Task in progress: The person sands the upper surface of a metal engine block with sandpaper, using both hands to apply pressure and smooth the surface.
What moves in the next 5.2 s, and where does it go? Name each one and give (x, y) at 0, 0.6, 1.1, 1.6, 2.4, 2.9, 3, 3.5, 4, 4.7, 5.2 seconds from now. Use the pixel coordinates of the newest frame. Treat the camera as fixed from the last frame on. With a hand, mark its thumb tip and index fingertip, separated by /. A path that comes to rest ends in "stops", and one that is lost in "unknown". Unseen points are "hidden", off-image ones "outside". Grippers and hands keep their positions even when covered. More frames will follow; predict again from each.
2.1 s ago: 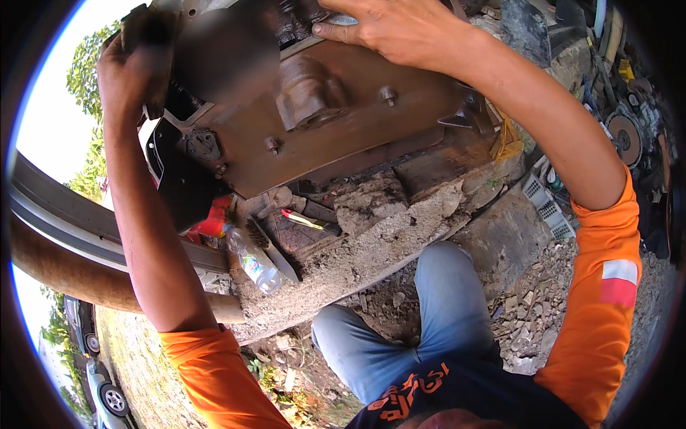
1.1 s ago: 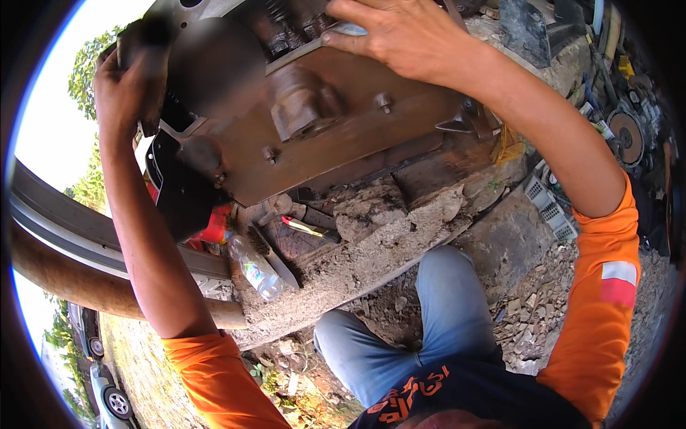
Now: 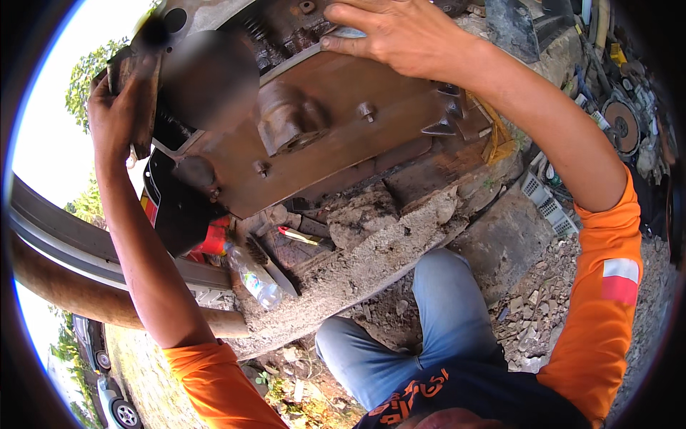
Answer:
small blue-gray sandpaper piece: (348, 32) (396, 13) (369, 15) (398, 15) (377, 25) (376, 21) (369, 25) (391, 10) (406, 20) (408, 28) (405, 48)
right hand: (368, 42)/(333, 33) (409, 34)/(373, 16) (392, 29)/(358, 15) (411, 32)/(373, 20) (387, 41)/(357, 30) (388, 38)/(356, 27) (378, 42)/(347, 32) (399, 15)/outside (419, 35)/(377, 12) (403, 39)/(377, 16) (394, 53)/(374, 31)

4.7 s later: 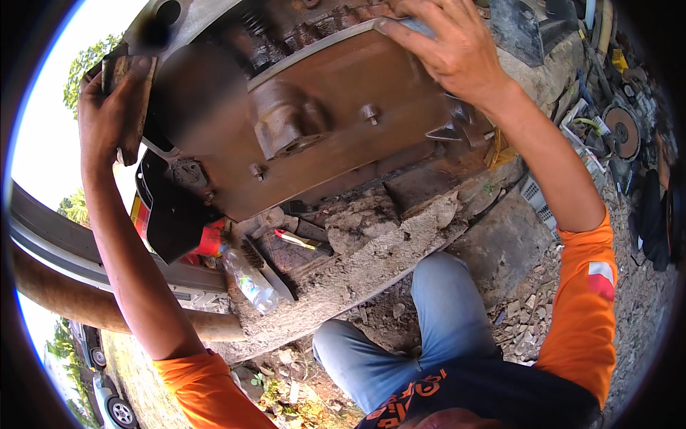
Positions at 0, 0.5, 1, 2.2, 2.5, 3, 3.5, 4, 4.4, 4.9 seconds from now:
small blue-gray sandpaper piece: (416, 28) (411, 49) (413, 51) (425, 46) (436, 42) (443, 41) (420, 48) (415, 45) (406, 42) (422, 36)
right hand: (410, 39)/(383, 14) (399, 54)/(379, 30) (402, 54)/(390, 29) (411, 51)/(399, 28) (417, 44)/(406, 24) (428, 42)/(413, 16) (413, 49)/(392, 28) (396, 51)/(386, 29) (398, 52)/(382, 26) (402, 43)/(397, 18)

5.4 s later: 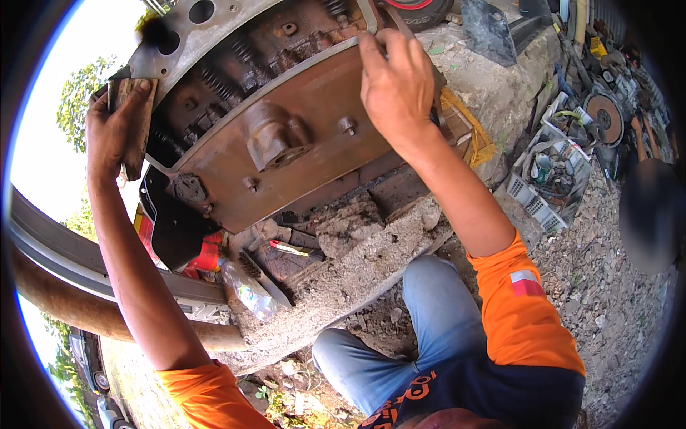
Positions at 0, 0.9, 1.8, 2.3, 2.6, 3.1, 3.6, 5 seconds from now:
small blue-gray sandpaper piece: (383, 50) (374, 53) (353, 64) (347, 69) (359, 60) (352, 61) (344, 68) (367, 58)
right hand: (371, 58)/(365, 39) (365, 65)/(355, 42) (348, 76)/(335, 50) (338, 82)/(331, 58) (346, 75)/(342, 49) (336, 83)/(326, 56) (330, 84)/(323, 58) (355, 71)/(352, 44)

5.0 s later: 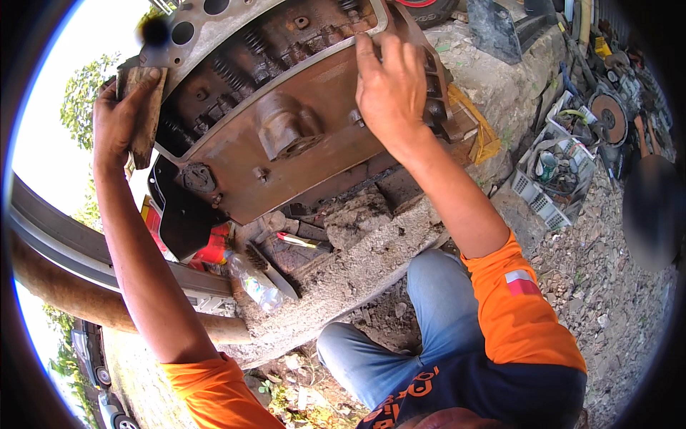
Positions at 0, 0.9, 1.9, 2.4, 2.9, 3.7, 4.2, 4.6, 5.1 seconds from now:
small blue-gray sandpaper piece: (377, 51) (386, 48) (398, 40) (398, 29) (398, 35) (384, 12) (397, 20) outside (393, 16)
right hand: (366, 64)/(363, 38) (377, 59)/(374, 32) (387, 52)/(383, 27) (389, 45)/(383, 19) (396, 50)/(384, 24) (386, 35)/(372, 8) (393, 34)/(379, 8) (381, 7)/outside (391, 30)/(377, 7)

